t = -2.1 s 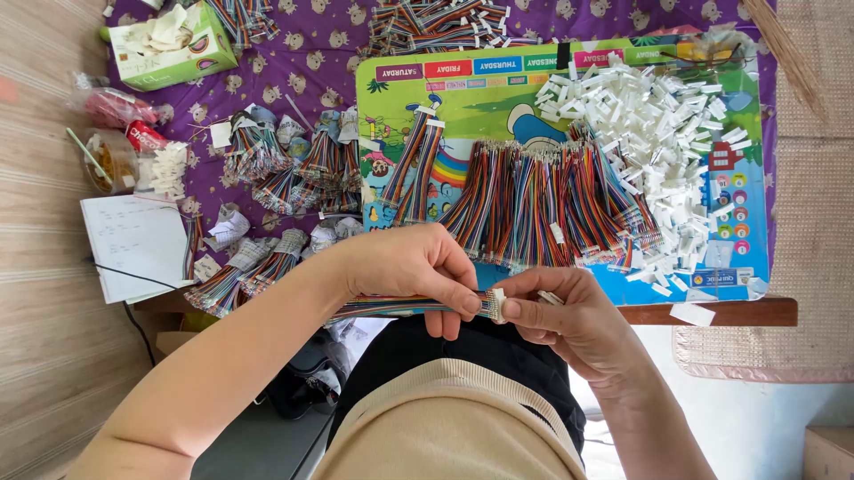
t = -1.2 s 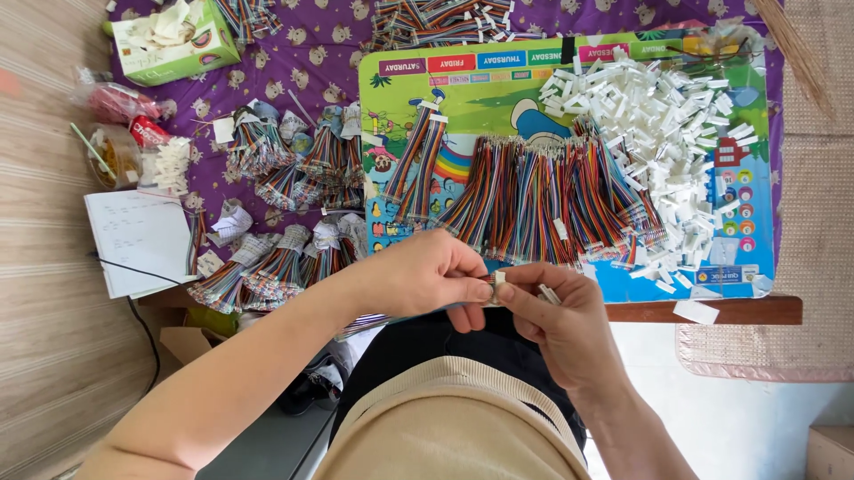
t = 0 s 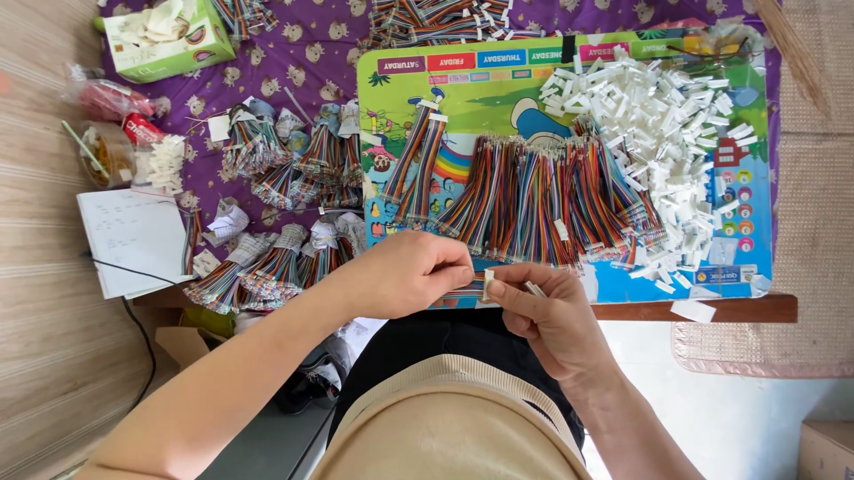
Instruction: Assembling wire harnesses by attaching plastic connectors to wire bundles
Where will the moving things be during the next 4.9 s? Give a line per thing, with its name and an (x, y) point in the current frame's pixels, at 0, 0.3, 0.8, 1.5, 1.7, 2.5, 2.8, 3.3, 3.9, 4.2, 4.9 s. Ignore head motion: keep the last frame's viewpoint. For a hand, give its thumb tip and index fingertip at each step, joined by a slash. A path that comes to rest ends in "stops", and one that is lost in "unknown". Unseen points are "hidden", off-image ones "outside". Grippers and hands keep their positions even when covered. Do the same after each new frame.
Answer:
multicolored wire bundle: (456, 288) (471, 287) (467, 270) (407, 148) stops
multicolored wire bundle: hidden hidden hidden hidden (501, 196) (463, 239) (459, 301) (454, 305) (455, 303) (453, 312) (446, 302)
white plastic connector: (488, 284) (487, 279) (491, 272) (408, 96) stops
small bunch of white connectors: (535, 289) (532, 283) (536, 283) (528, 277) (527, 275) hidden hidden (544, 302) (549, 313) (547, 315) (541, 320)
left hand: (471, 267)/(458, 293) (477, 266)/(458, 283) (476, 273)/(462, 290) (477, 243)/(479, 234) (499, 249)/(497, 242) (466, 173)/(484, 173) (514, 267)/(511, 275) (510, 278)/(516, 280) (508, 275)/(514, 277) (509, 285)/(513, 292) (502, 270)/(504, 275)
right hand: (489, 288)/(487, 276) (486, 283)/(485, 271) (492, 271)/(490, 269) (517, 243)/(498, 256) (510, 231)/(491, 248) (478, 314)/(473, 338) (518, 227)/(504, 239) (529, 236)/(517, 259) (533, 241)/(509, 252) (520, 243)/(497, 256) (530, 237)/(505, 255)

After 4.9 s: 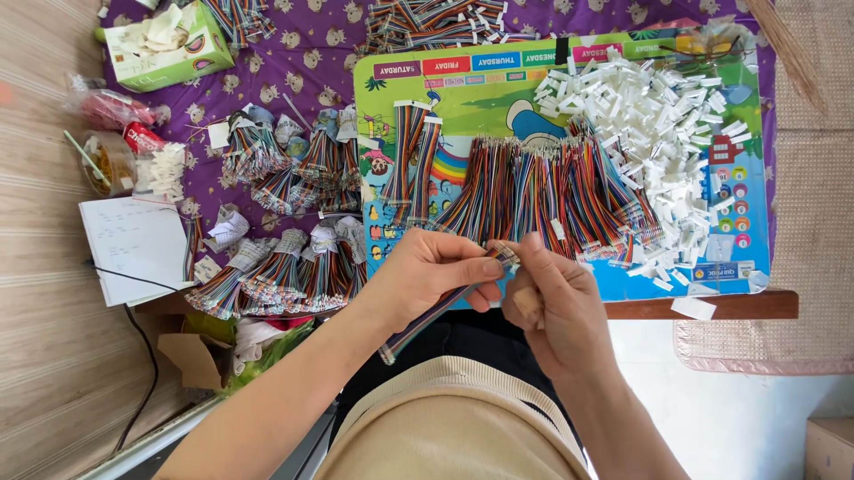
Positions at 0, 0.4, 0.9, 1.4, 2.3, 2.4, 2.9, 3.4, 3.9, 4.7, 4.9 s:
multicolored wire bundle: (443, 304) (426, 315) (437, 317) (416, 312) (412, 308) (412, 308) (410, 306) (412, 310) (418, 314) (470, 296) (432, 323)
white plastic connector: hidden (511, 275) (505, 282) (498, 297) (499, 304) (499, 304) (497, 305) (501, 310) (496, 310) (493, 297) (490, 306)
small bunch of white connectors: (538, 320) (534, 303) (522, 326) (529, 318) (542, 302) (544, 300) (539, 300) (545, 303) (541, 307) stops
left hand: (498, 271)/(500, 276) (485, 303)/(489, 306) (491, 292)/(501, 298) (479, 315)/(482, 313) (484, 314)/(472, 321) (485, 313)/(471, 319) (483, 311)/(475, 319) (487, 315)/(475, 322) (484, 320)/(472, 327) (484, 309)/(471, 328) (471, 308)/(461, 331)
right hand: (525, 238)/(501, 256) (517, 283)/(502, 259) (505, 282)/(494, 283) (510, 303)/(496, 291) (511, 308)/(499, 292) (510, 305)/(499, 293) (505, 308)/(499, 297) (508, 313)/(501, 304) (503, 313)/(496, 303) (496, 303)/(496, 294) (492, 309)/(491, 301)

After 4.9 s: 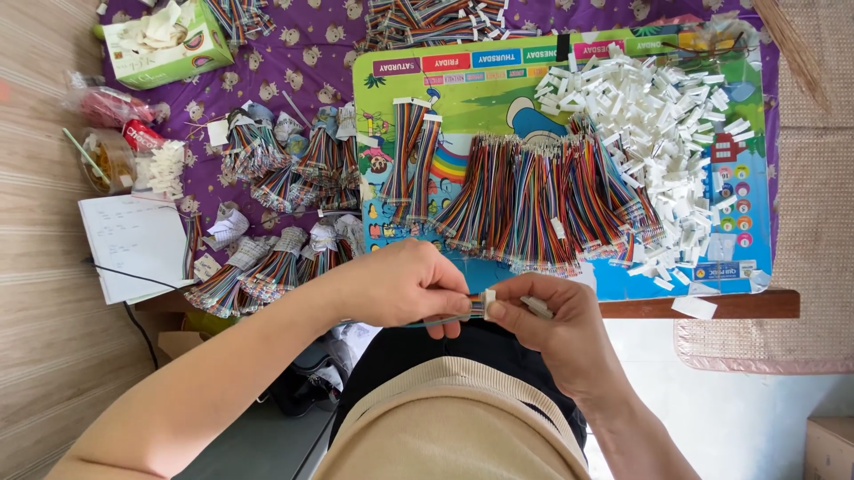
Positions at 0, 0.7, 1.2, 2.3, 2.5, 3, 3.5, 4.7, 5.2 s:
multicolored wire bundle: (430, 320) (434, 309) (471, 294) (448, 282) (416, 263) (426, 255) (419, 259) (423, 243) (431, 168)
white plastic connector: (488, 303) (499, 294) (494, 292) (486, 282) (497, 276) (510, 270) (506, 270) (500, 246) (448, 136)
small bunch of white connectors: (536, 305) (543, 295) (538, 299) (523, 293) (531, 313) (541, 313) hidden (542, 309) hidden
left hand: (469, 304)/(459, 328) (480, 276)/(477, 297) (481, 295)/(462, 319) (469, 294)/(456, 304) (471, 287)/(473, 270) (486, 282)/(478, 279) (489, 279)/(483, 280) (477, 253)/(476, 252) (453, 175)/(437, 147)
right hand: (491, 306)/(489, 298) (499, 299)/(497, 291) (488, 297)/(491, 287) (487, 287)/(486, 281) (499, 278)/(493, 275) (512, 276)/(505, 271) (512, 278)/(503, 272) (518, 261)/(506, 268) (610, 246)/(615, 249)

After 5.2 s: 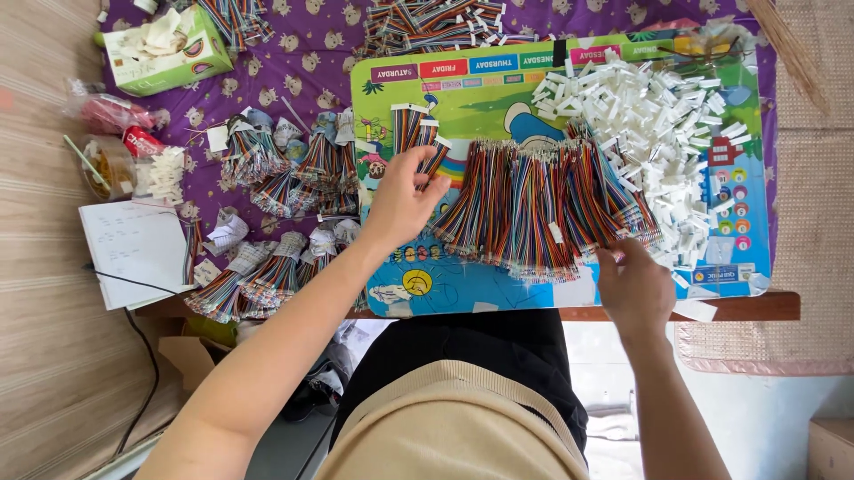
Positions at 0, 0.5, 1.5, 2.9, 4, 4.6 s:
multicolored wire bundle: (427, 173) (513, 181) stops
multicolored wire bundle: (596, 203) (616, 194) (546, 281) (488, 346) (509, 365) (513, 332)
white plastic connector: (443, 141) (567, 131) stops
left hand: (449, 179)/(433, 152) (539, 244)/(536, 254) (541, 208)/(568, 253) (567, 319)/(549, 339) (580, 321)/(580, 333) (562, 282)/(566, 289)
right hand: (606, 249)/(612, 251) (656, 219)/(657, 257) (565, 298)/(538, 325) (597, 304)/(564, 288) (567, 280)/(563, 300) (588, 245)/(545, 268)

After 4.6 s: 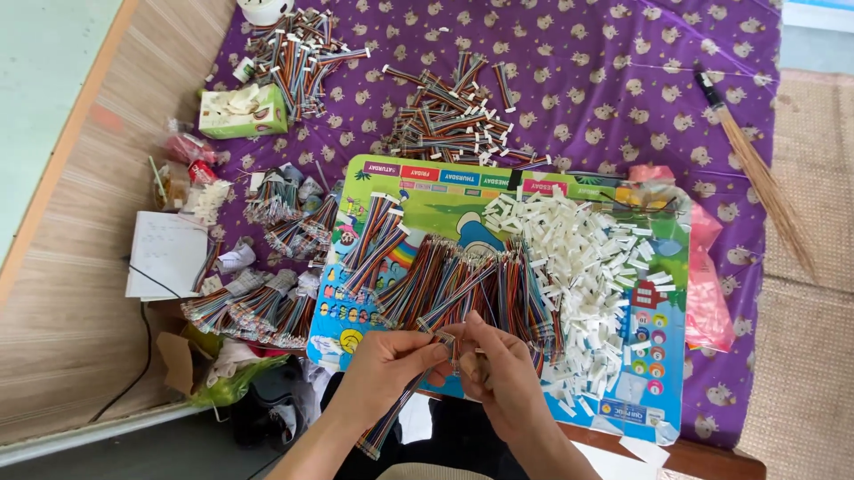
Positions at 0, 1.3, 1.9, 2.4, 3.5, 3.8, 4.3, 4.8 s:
multicolored wire bundle: (404, 396) (411, 391) (425, 405) (460, 401) (433, 386) (428, 386) stops
white plastic connector: hidden (474, 315) (471, 351) (494, 357) (500, 363) (494, 365) (491, 358) (487, 353)
small bunch of white connectors: hidden (490, 347) (490, 367) hidden hidden hidden hidden hidden
left hand: (446, 349)/(455, 354) (459, 351)/(469, 356) (471, 367)/(480, 373) (503, 380)/(511, 380) (488, 377)/(474, 390) (483, 379)/(470, 387) (480, 373)/(468, 384) (480, 367)/(470, 384)
right hand: (473, 314)/(441, 334) (473, 318)/(458, 297) (468, 339)/(468, 342) (499, 358)/(478, 356) (505, 361)/(491, 351) (499, 365)/(489, 351) (496, 362)/(487, 347) (486, 355)/(481, 347)

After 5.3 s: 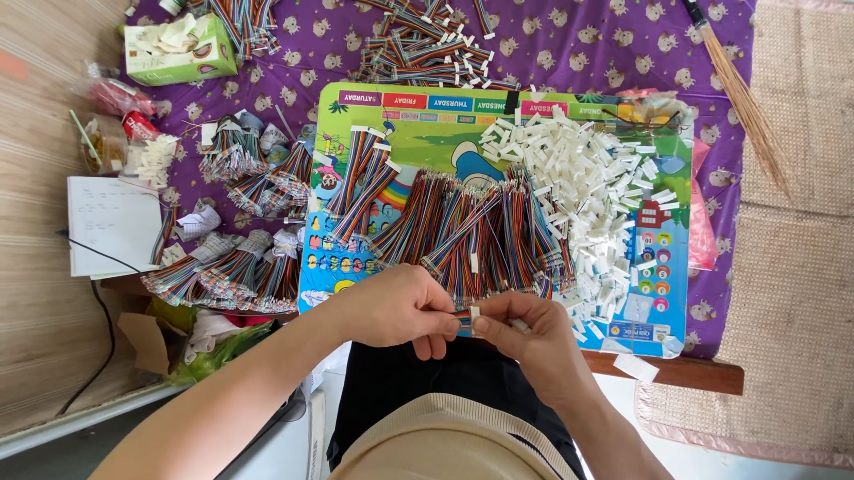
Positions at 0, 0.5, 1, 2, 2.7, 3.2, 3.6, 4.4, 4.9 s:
multicolored wire bundle: (458, 324) (449, 306) (447, 305) (364, 213) stops
multicolored wire bundle: (464, 227) (464, 227) (464, 227) (474, 252) (440, 236) (430, 263) (443, 316) (450, 340) (446, 341)
white plastic connector: (475, 319) (470, 309) (466, 308) (394, 178) stops
left hand: (459, 328)/(447, 349) (465, 317)/(448, 336) (453, 308)/(443, 332) (468, 284)/(474, 285) (475, 290)/(487, 283) (426, 231)/(446, 235) (478, 251)/(471, 278) (492, 284)/(488, 311) (486, 289)/(490, 305)
right hand: (475, 323)/(475, 316) (472, 312)/(472, 308) (468, 310)/(465, 302) (483, 290)/(473, 303) (470, 302)/(472, 325) (465, 325)/(457, 335) (492, 263)/(477, 253) (486, 265)/(476, 264) (490, 266)/(474, 267)

